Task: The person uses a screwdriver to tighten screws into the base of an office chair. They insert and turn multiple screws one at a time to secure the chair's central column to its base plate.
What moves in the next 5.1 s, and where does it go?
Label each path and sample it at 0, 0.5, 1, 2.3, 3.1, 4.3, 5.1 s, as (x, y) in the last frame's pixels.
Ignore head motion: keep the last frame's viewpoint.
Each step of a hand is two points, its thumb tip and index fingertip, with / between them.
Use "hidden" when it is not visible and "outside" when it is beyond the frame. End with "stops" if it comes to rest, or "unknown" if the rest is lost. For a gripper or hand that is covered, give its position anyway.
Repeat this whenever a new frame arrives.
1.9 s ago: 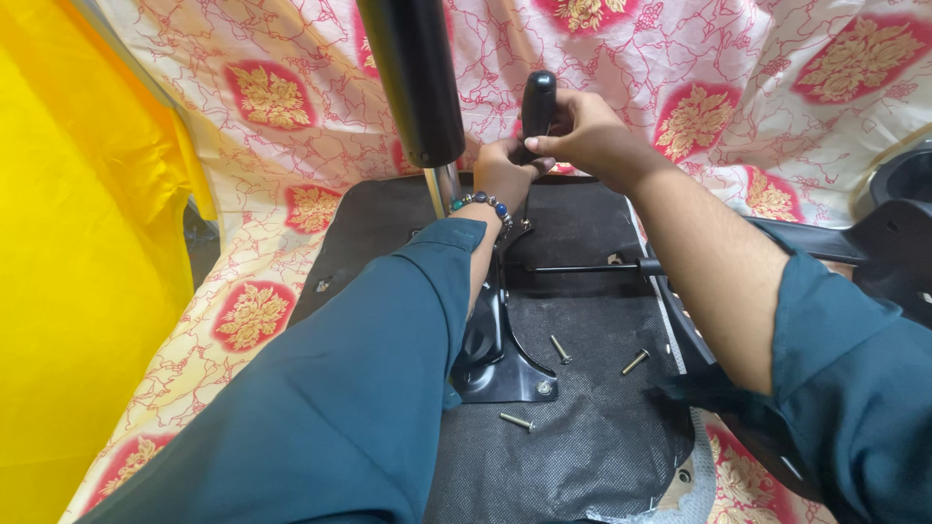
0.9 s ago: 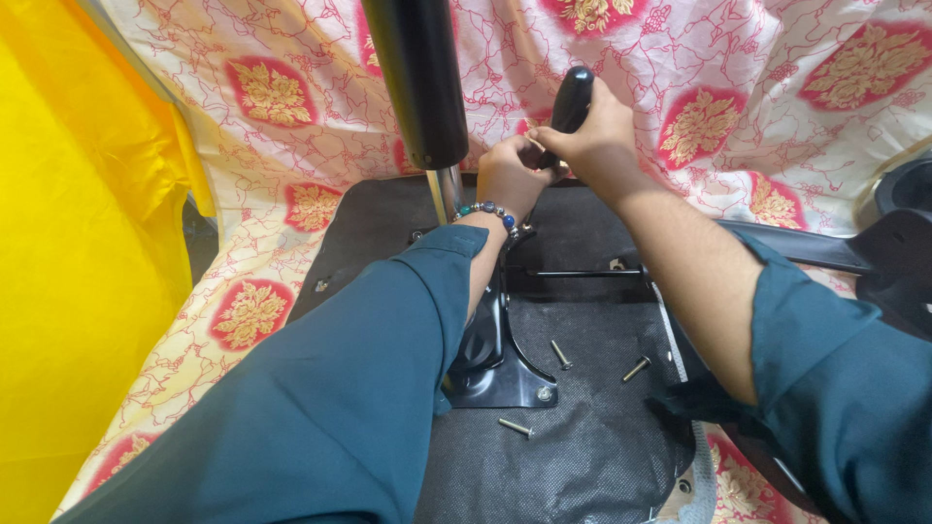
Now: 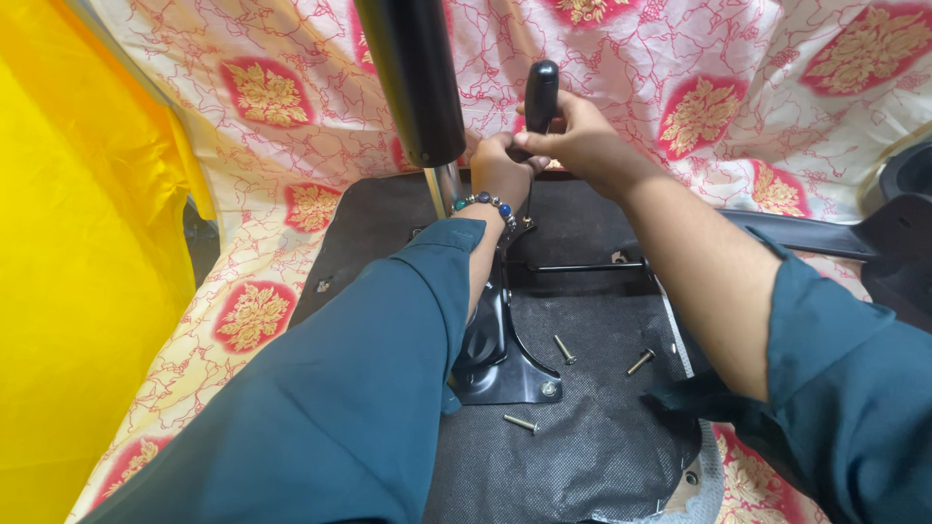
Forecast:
black-handled screwdriver: (537, 119) (553, 122) (551, 120) (543, 125) (547, 127) (528, 126) (520, 129)
left hand: (543, 158)/(528, 146) (554, 164)/(530, 150) (549, 170)/(543, 151) (549, 157)/(537, 142) (553, 159)/(540, 141) (548, 154)/(525, 133) (547, 141)/(531, 118)
right hand: (519, 144)/(520, 113) (521, 138)/(561, 106) (527, 137)/(559, 101) (518, 127)/(559, 92) (520, 121)/(555, 91) (506, 128)/(540, 69) (498, 107)/(534, 70)

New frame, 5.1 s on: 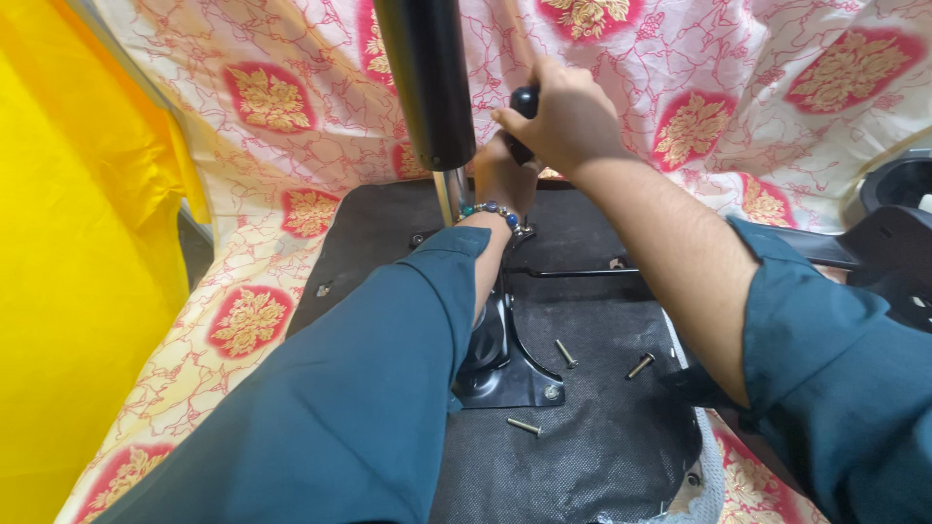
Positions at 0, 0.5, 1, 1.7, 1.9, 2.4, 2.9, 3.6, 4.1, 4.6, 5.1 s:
black-handled screwdriver: (520, 137) (544, 141) (538, 140) (525, 140) (545, 142) (550, 144) (539, 145) (539, 142) (531, 134) (548, 141) (538, 139)
left hand: (546, 149)/(530, 126) (565, 174)/(536, 146) (551, 159)/(534, 138) (547, 164)/(530, 156) (561, 169)/(547, 155) (555, 167)/(536, 146) (562, 161)/(544, 143) (554, 164)/(547, 156) (549, 153)/(533, 148) (556, 162)/(546, 162) (553, 166)/(537, 159)
right hand: (500, 114)/(536, 79) (528, 122)/(553, 98) (532, 132)/(540, 115) (518, 133)/(514, 111) (531, 115)/(569, 122) (548, 141)/(543, 127) (517, 144)/(531, 115) (519, 124)/(554, 133) (528, 140)/(524, 112) (523, 111)/(561, 108) (529, 158)/(511, 123)

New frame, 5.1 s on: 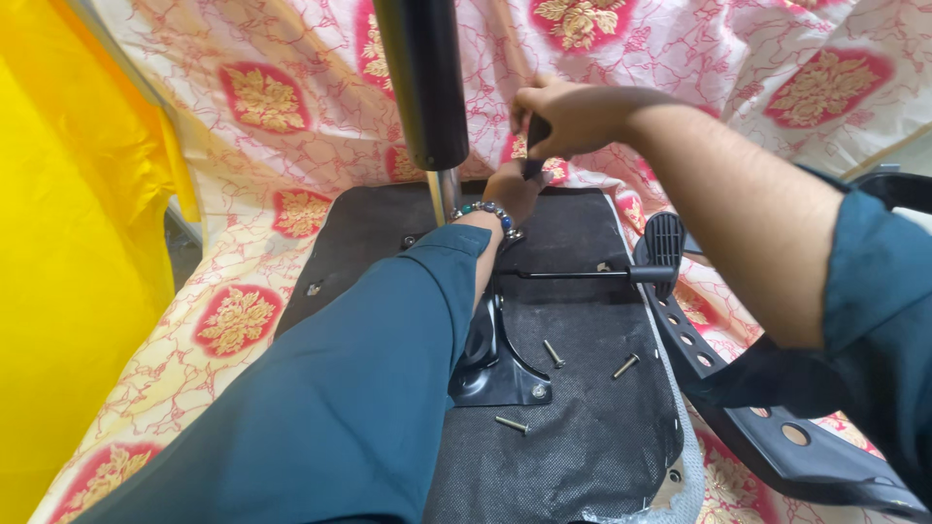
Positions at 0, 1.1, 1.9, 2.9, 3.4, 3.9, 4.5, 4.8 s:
black-handled screwdriver: (536, 146) (523, 145) (545, 148) (670, 185) (518, 253) (403, 272) (331, 186) (361, 167)
short metal screw: hidden hidden hidden (385, 316) (385, 316) (388, 279) (390, 245) (391, 233)
left hand: (549, 173)/(534, 167) (539, 168)/(525, 165) (549, 171)/(541, 164) (574, 258)/(580, 250) (450, 320)/(453, 302) (355, 311)/(344, 283) (394, 288)/(396, 287) (381, 227)/(384, 227)
right hand: (528, 162)/(512, 128) (518, 139)/(514, 127) (534, 128)/(567, 135) (757, 99)/(758, 122) (499, 229)/(503, 209) (372, 272)/(395, 263) (316, 202)/(332, 178) (345, 173)/(363, 150)

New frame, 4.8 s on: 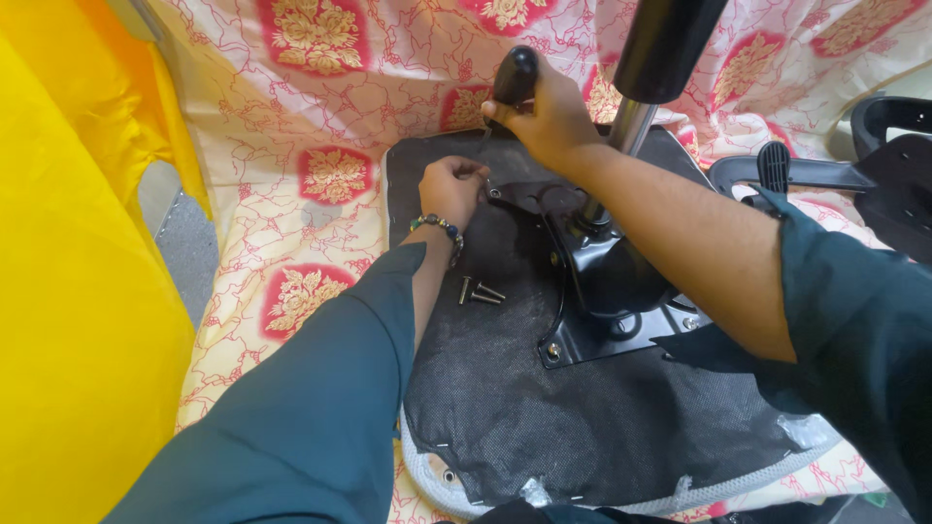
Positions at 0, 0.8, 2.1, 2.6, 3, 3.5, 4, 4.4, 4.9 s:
left hand: (483, 171)/(481, 171) (491, 179)/(490, 185) (492, 187)/(490, 178) (499, 179)/(494, 171) (510, 144)/(504, 136) (520, 138)/(494, 110) (510, 128)/(505, 106) (510, 118)/(503, 99) (522, 120)/(510, 107)
right hand: (487, 104)/(506, 75) (498, 84)/(531, 62) (486, 88)/(524, 61) (478, 94)/(511, 66) (481, 79)/(517, 47) (477, 82)/(512, 46) (489, 70)/(502, 48) (497, 46)/(494, 31) (499, 39)/(502, 32)

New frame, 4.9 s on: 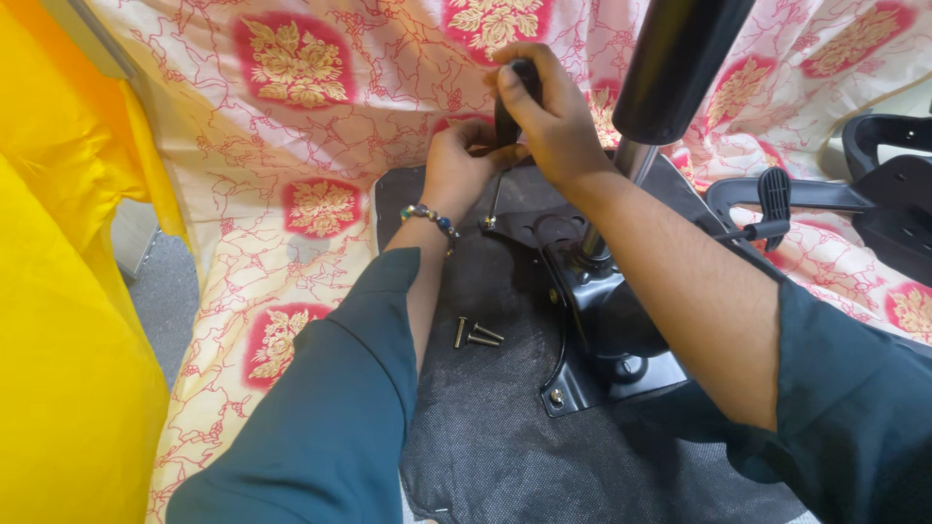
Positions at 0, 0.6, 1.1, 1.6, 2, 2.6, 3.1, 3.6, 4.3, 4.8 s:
left hand: (520, 154)/(507, 140) (514, 156)/(501, 136) (519, 152)/(506, 129) (529, 147)/(505, 126) (521, 150)/(492, 129) (519, 154)/(494, 139) (514, 145)/(490, 126) (525, 157)/(506, 134) (512, 144)/(499, 127) (511, 143)/(501, 128)
right hand: (500, 78)/(502, 69) (508, 70)/(501, 60) (495, 86)/(510, 74) (485, 94)/(513, 74) (504, 70)/(502, 58) (493, 102)/(504, 75) (496, 94)/(505, 70) (497, 89)/(511, 78) (507, 88)/(500, 72) (504, 84)/(500, 76)

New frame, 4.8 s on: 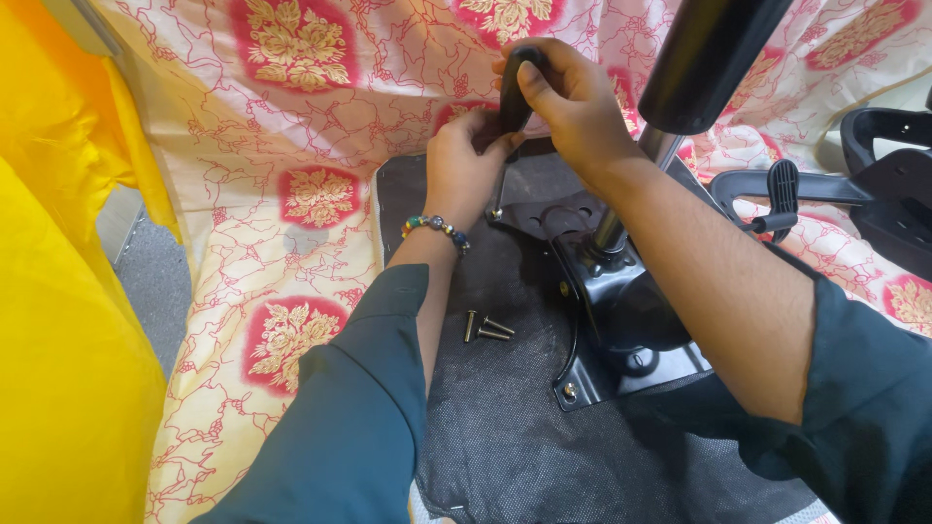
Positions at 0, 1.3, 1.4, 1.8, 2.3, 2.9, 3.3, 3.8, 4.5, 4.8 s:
left hand: (522, 131)/(511, 115) (519, 140)/(504, 116) (517, 138)/(496, 109) (515, 134)/(502, 111) (518, 145)/(496, 107) (525, 148)/(506, 113) (529, 152)/(506, 128) (526, 154)/(507, 133) (517, 147)/(503, 124) (522, 149)/(507, 125)
right hand: (520, 68)/(514, 60) (514, 77)/(502, 57) (510, 79)/(504, 55) (509, 80)/(506, 54) (497, 92)/(504, 60) (496, 99)/(500, 74) (507, 84)/(518, 74) (498, 92)/(509, 83) (516, 75)/(498, 52) (504, 87)/(500, 74)

